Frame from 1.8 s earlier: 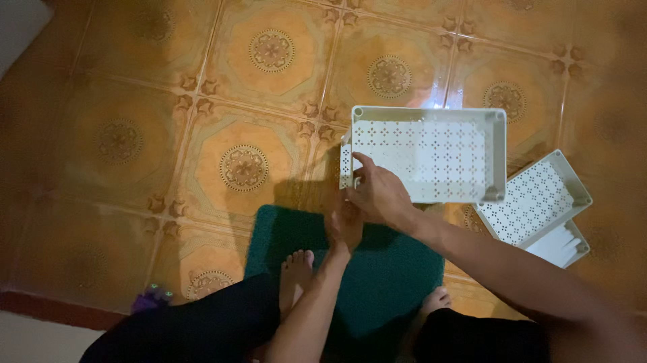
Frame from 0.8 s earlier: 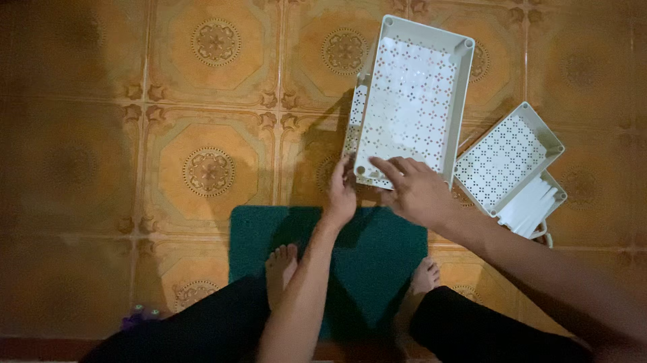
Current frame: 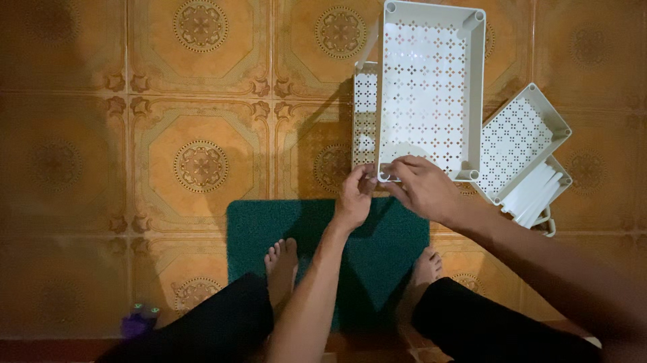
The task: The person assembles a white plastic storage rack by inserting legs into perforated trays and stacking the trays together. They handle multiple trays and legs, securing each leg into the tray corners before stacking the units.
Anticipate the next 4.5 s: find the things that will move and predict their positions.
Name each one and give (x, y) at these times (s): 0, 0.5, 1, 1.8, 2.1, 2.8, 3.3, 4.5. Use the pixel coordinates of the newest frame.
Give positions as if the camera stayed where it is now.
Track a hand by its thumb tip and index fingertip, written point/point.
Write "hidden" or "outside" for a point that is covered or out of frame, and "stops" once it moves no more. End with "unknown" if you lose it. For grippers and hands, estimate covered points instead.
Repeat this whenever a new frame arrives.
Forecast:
white plastic tiered rack: (430, 94) (430, 96) (417, 109) (408, 115) (422, 116) (421, 118) (421, 117) (417, 120)
left hand: (375, 178)/(377, 169) (374, 178)/(377, 168) (387, 199)/(387, 190) (333, 165)/(327, 154) (344, 176)/(343, 157) (336, 171)/(341, 158) stops
right hand: (385, 187)/(387, 171) (383, 190)/(384, 171) (380, 161)/(378, 137) (391, 173)/(380, 146) (373, 184)/(352, 153) (365, 177)/(352, 157) (367, 184)/(352, 157) (363, 184)/(349, 160)

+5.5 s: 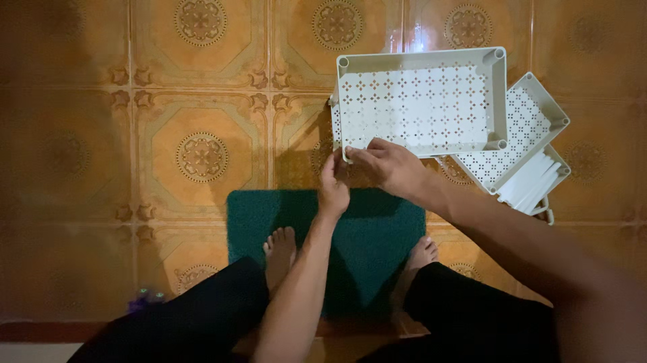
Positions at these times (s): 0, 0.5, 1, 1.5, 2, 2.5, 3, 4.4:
white plastic tiered rack: (422, 105) (407, 108) (361, 117) (337, 119) stops
left hand: (346, 165)/(347, 147) (328, 149)/(324, 137) (322, 135)/(304, 125) (370, 144)/(359, 123) (461, 167)/(466, 135) (562, 205)/(574, 185) (552, 225)/(559, 217) (582, 182)/(594, 166)
right hand: (364, 172)/(349, 148) (379, 174)/(367, 140) (393, 179)/(381, 158) (390, 186)/(388, 158) (473, 156)/(484, 126) (566, 198)/(586, 184) (536, 228)/(537, 227) (567, 188)/(565, 178)

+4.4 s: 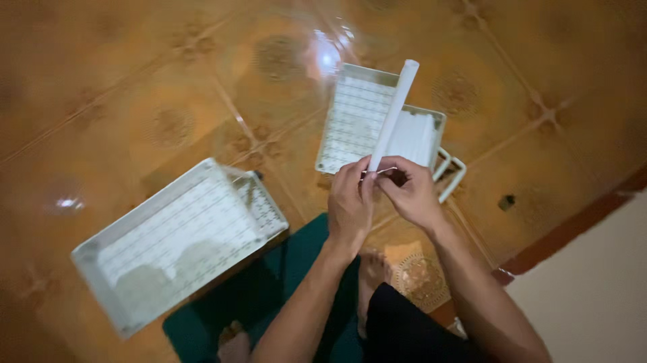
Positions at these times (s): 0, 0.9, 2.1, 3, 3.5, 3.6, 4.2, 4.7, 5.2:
white plastic tiered rack: (170, 245) (170, 245) (146, 242) (146, 242) (145, 247) (145, 245) (144, 252) (139, 250) (133, 252)
white plastic leg tube: (393, 116) (112, 280) (147, 293) (155, 295) (154, 298) (154, 294) (150, 298) (154, 300) (146, 301)
left hand: (370, 174)/(368, 155) (214, 252)/(208, 228) (229, 251)/(220, 237) (231, 245)/(214, 233) (232, 246)/(226, 238) (231, 247)/(226, 239) (227, 248)/(225, 240) (229, 245)/(220, 235) (225, 247)/(223, 240)
right hand: (377, 175)/(373, 165) (213, 251)/(211, 235) (226, 252)/(217, 244) (235, 247)/(224, 239) (224, 257)/(210, 243) (225, 254)/(215, 242) (226, 257)/(217, 234) (222, 257)/(218, 247) (216, 260)/(205, 248)

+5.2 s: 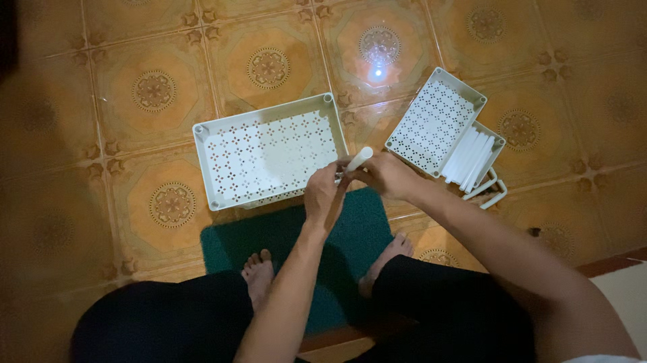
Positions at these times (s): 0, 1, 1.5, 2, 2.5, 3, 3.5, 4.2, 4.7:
white plastic tiered rack: (270, 151) (268, 154) (271, 150) (269, 131) (286, 106) (265, 128) stops
white plastic leg tube: (355, 162) (351, 167) (349, 172) (318, 190) (268, 169) (207, 194) stops
left hand: (354, 171)/(342, 168) (352, 175)/(332, 160) (349, 185)/(339, 163) (326, 202)/(320, 177) (292, 185)/(273, 183) (324, 185)/(318, 175) (386, 177)/(379, 161) (477, 191)/(482, 179) (488, 193)/(490, 186)
right hand: (349, 176)/(342, 164) (345, 179)/(340, 170) (349, 184)/(338, 170) (350, 155)/(339, 145) (337, 160)/(335, 155) (330, 194)/(322, 170) (393, 179)/(387, 161) (496, 197)/(498, 197) (483, 197)/(484, 199)

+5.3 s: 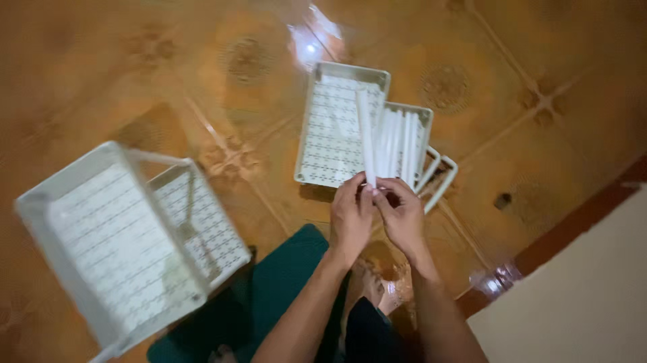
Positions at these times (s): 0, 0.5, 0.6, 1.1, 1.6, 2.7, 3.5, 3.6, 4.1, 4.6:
white plastic tiered rack: (111, 245) (111, 245) (111, 245) (111, 245) (102, 231) (96, 241) stops
white plastic leg tube: (366, 139) (169, 235) (141, 259) (153, 261) (171, 268) (173, 272) (177, 269) stops
left hand: (369, 185)/(365, 172) (171, 297)/(173, 273) (148, 309)/(147, 289) (148, 300)/(148, 285) (171, 296)/(161, 281) (164, 297)/(174, 282) (167, 292)/(174, 280) (165, 295)/(171, 282) (177, 293)/(167, 282) (175, 295)/(162, 286)
right hand: (374, 191)/(375, 181) (190, 289)/(185, 270) (157, 309)/(154, 289) (149, 301)/(163, 283) (153, 306)/(159, 289) (157, 307)/(148, 295) (155, 309)/(146, 291) (161, 303)/(155, 291) (164, 301)/(157, 290) (159, 304)/(153, 293)

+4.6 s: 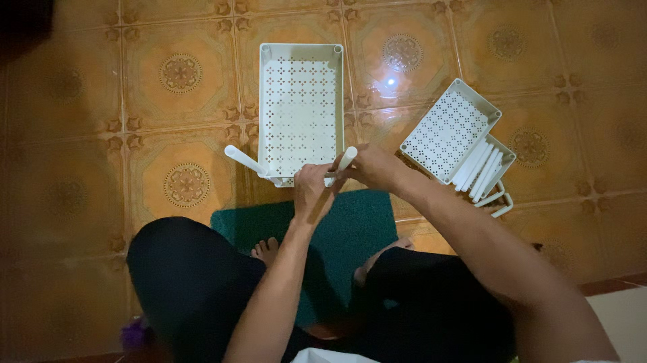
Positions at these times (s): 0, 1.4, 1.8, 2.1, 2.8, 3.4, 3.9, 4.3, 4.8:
white plastic tiered rack: (301, 112) (321, 131) (304, 137) (290, 127) stops
white plastic leg tube: (246, 161) (247, 166) (219, 167) (198, 164) stops
white plastic leg tube: (342, 165) (235, 75) (216, 73) (204, 72) stops
white plastic leg tube: hidden hidden hidden hidden (528, 174) (513, 179) (528, 168) (498, 124) (400, 107)
left hand: (344, 178)/(336, 167) (297, 185)/(287, 177) (293, 181)/(292, 175) (304, 171)/(302, 161) (506, 179)/(512, 167) (500, 204)/(510, 192) (510, 192)/(509, 186) (492, 149)/(490, 142) (389, 132)/(387, 126)
right hand: (340, 175)/(335, 167) (314, 185)/(308, 169) (349, 177)/(342, 165) (357, 179)/(347, 165) (528, 186)/(528, 186) (500, 202)/(505, 203) (505, 204)/(506, 199) (486, 161)/(487, 154) (404, 134)/(398, 113)

